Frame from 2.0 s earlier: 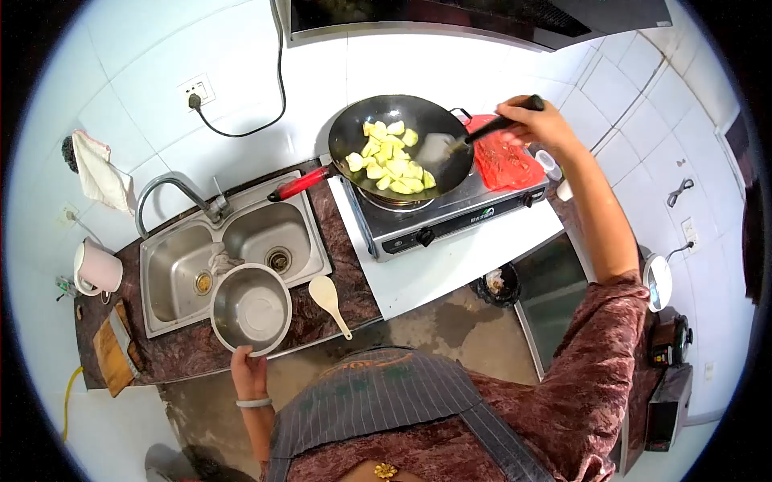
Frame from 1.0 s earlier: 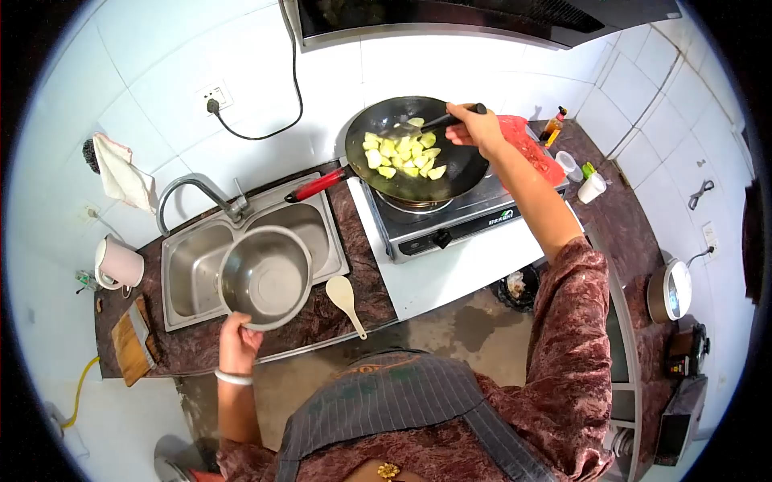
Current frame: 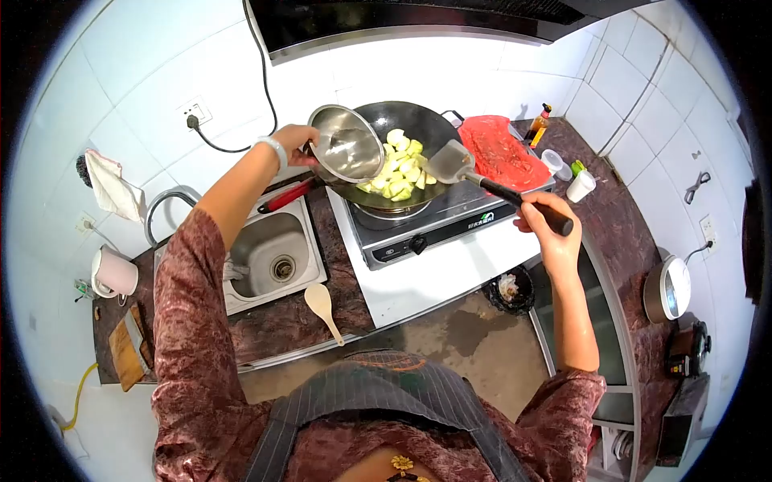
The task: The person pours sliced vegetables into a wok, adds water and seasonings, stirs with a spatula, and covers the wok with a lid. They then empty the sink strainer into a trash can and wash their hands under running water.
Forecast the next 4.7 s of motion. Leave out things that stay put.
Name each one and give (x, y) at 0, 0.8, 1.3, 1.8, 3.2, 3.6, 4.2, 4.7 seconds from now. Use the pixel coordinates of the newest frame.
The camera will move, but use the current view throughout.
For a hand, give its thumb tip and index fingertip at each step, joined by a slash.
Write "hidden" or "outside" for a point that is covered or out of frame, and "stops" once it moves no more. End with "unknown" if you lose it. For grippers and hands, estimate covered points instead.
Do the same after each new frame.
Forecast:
stainless steel bowl: (346, 143) (360, 107) (216, 156) (254, 325) stops
metal spatula with dark handle: (495, 188) (482, 195) (435, 167) (211, 260) (182, 289) (183, 291) (192, 301) (189, 305)
left hand: (318, 139)/(314, 144) (326, 116)/(333, 84) (209, 190)/(216, 184) (246, 349)/(250, 344) (174, 300)/(180, 299) (175, 300)/(182, 299) (183, 306)/(188, 306) (191, 328)/(182, 324)
right hand: (529, 207)/(529, 199) (509, 224)/(512, 214) (488, 193)/(481, 185) (218, 271)/(219, 262) (222, 205)/(220, 196) (229, 206)/(233, 205) (231, 205)/(230, 194) (232, 198)/(235, 195)

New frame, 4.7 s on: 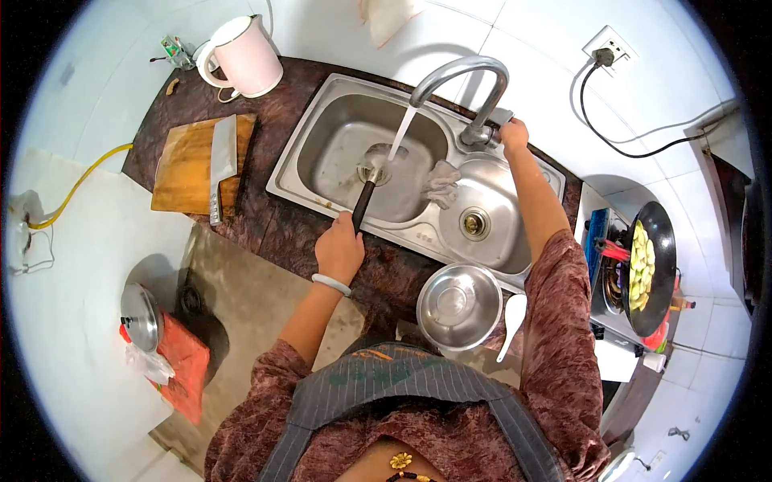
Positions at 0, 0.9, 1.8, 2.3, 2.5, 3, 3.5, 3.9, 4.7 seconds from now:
stainless steel bowl: (460, 307) (452, 299) (378, 131) (395, 136) (396, 139) (406, 147) (420, 156) (495, 231) (663, 345)
metal spatula with dark handle: (365, 195) (333, 232) (310, 258) (360, 263) stops
left hand: (359, 235)/(348, 221) (328, 284)/(316, 268) (308, 312)/(295, 301) (344, 311)/(337, 298) (344, 310)/(334, 295) (328, 273)/(325, 266) (447, 183)/(451, 171) (526, 163)/(531, 144) (527, 158)/(524, 139)
right hand: (505, 124)/(505, 120) (489, 303)/(494, 305) (409, 148)/(403, 158) (420, 157)/(418, 166) (422, 160)/(420, 170) (435, 162)/(431, 174) (445, 175)/(439, 185) (514, 263)/(510, 268) (658, 375)/(650, 383)

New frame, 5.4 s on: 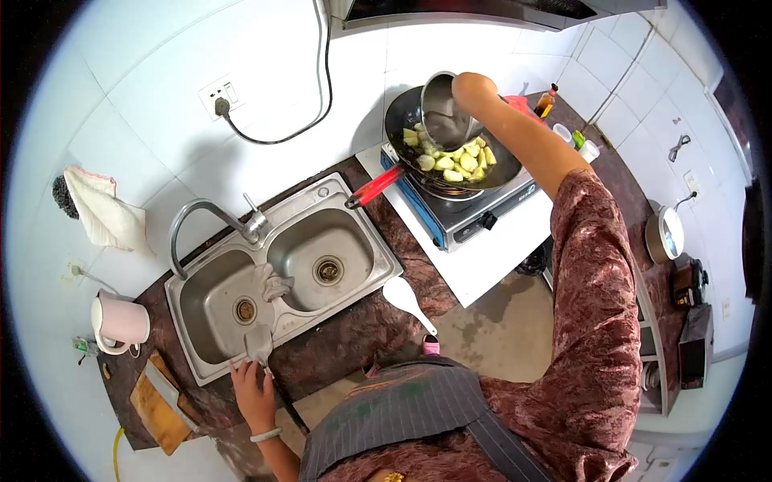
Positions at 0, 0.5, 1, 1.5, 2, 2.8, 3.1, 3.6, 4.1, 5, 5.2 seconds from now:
stainless steel bowl: (445, 111) (491, 93) (357, 331) (348, 337) stops
small clear plastic spoon: hidden hidden hidden hidden hidden hidden (588, 146) (593, 144) (595, 147) (595, 138) (585, 123)
left hand: (269, 378)/(256, 365) (283, 386)/(271, 373) (287, 382)/(279, 373) (404, 393)/(401, 386) (537, 309)/(537, 300) (557, 236)/(556, 229) (557, 271)/(554, 266) (571, 263)/(567, 257) (557, 273)/(552, 267) (560, 285)/(555, 280) (554, 284)/(549, 279)
right hand: (462, 98)/(463, 97) (522, 89)/(527, 94) (397, 323)/(401, 325) (386, 339)/(391, 342) (541, 264)/(543, 271) (602, 158)/(602, 160) (589, 144)/(590, 145) (596, 143)/(596, 144) (603, 144)/(602, 146) (604, 138)/(605, 141) (594, 121)/(597, 125)

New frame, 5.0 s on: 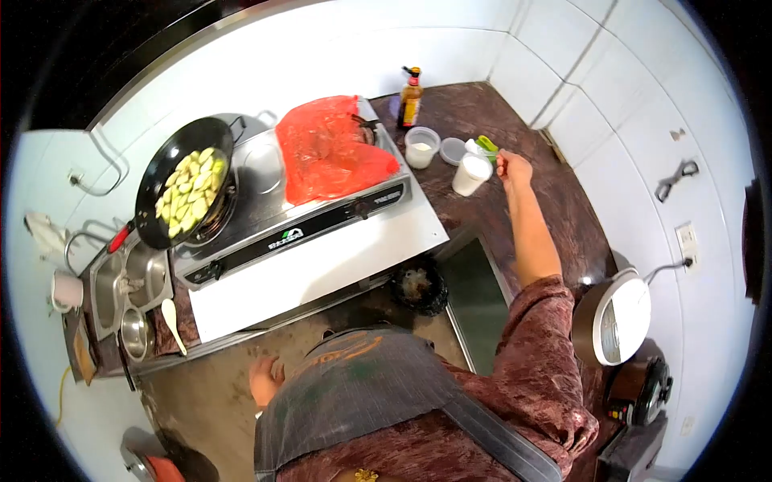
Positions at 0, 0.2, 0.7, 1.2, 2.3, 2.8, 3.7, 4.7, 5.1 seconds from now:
small clear plastic spoon: (481, 149) (436, 124) (210, 133) (181, 144) (173, 143) (373, 126) (481, 160) hidden hidden
left hand: (280, 368)/(274, 359) (280, 363)/(274, 354) (265, 380)/(258, 373) (239, 391)/(232, 385) (256, 382)/(248, 376) (259, 365)/(253, 355) (284, 350)/(280, 342) (282, 361)/(277, 354) (279, 359)/(273, 350)
right hand: (502, 150)/(501, 154) (460, 118)/(462, 126) (223, 108)/(227, 111) (190, 123)/(192, 126) (187, 121)/(188, 124) (403, 118)/(401, 121) (488, 161)/(491, 158) (430, 132)/(431, 133) (436, 135)/(442, 138)

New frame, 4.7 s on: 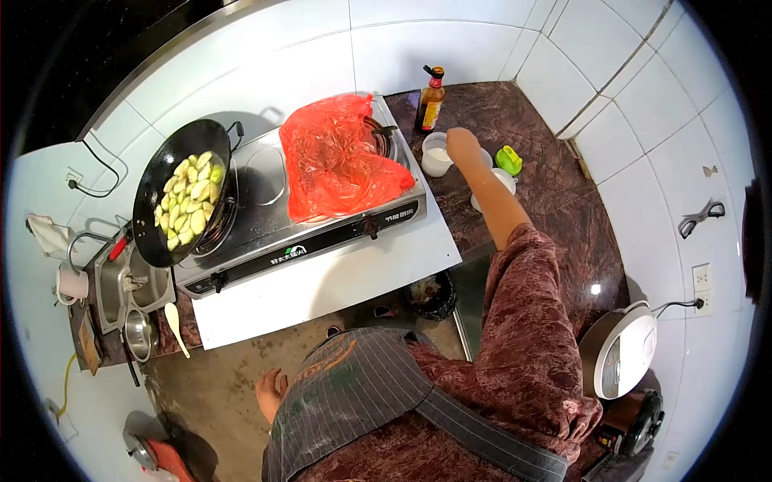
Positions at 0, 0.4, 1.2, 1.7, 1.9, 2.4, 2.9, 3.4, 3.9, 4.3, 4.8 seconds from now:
small clear plastic spoon: (440, 147) (446, 148) (288, 122) (193, 163) (194, 163) (401, 117) (442, 147) hidden hidden hidden hidden
sauce bottle with yellow label: (429, 102) (429, 102) (429, 102) (429, 102) (429, 102) (429, 102) (429, 102) (431, 104) (430, 77) (270, 280) (185, 402)
left hand: (283, 380)/(278, 372) (279, 376)/(274, 367) (270, 374)/(264, 367) (265, 396)/(257, 390) (261, 391)/(254, 385) (265, 373)/(259, 365) (276, 364)/(270, 356) (289, 378)/(281, 371) (299, 322)/(290, 310) (306, 307)/(242, 281) (187, 403)/(179, 410)
right hand: (450, 141)/(451, 142) (457, 144)/(462, 147) (300, 108)/(305, 109) (196, 148)/(203, 148) (199, 147)/(207, 147) (414, 108)/(419, 116) (446, 117)/(453, 121) (433, 75)/(444, 76) (430, 38)/(437, 30) (245, 270)/(232, 243) (166, 418)/(147, 407)

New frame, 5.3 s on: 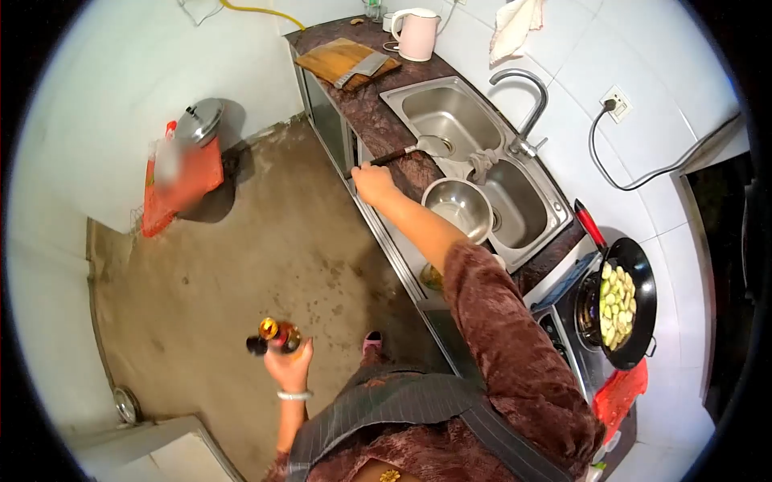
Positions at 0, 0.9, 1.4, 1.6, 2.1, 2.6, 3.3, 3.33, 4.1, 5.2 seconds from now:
metal spatula with dark handle: (399, 154) (477, 127) (640, 353) (630, 372) (621, 367) (621, 367) (620, 368) (620, 369) (621, 370) (639, 354)
sauce bottle with yellow label: (281, 336) (340, 264) (543, 286) (567, 293) (575, 292) (581, 291) (589, 295) (589, 295) (591, 297) (506, 316)
left hand: (311, 338)/(288, 333) (367, 285)/(348, 256) (538, 321)/(550, 285) (564, 324)/(572, 288) (571, 319)/(582, 286) (576, 314)/(589, 287) (585, 314)/(600, 292) (586, 314)/(600, 292) (587, 320)/(598, 294) (512, 353)/(509, 327)
right hand: (360, 185)/(359, 178) (477, 157)/(485, 154) (646, 412)/(651, 405) (634, 426)/(639, 419) (631, 411)/(634, 405) (631, 411)/(635, 405) (632, 411)/(636, 406) (632, 412)/(635, 406) (634, 414)/(636, 409) (655, 386)/(655, 381)

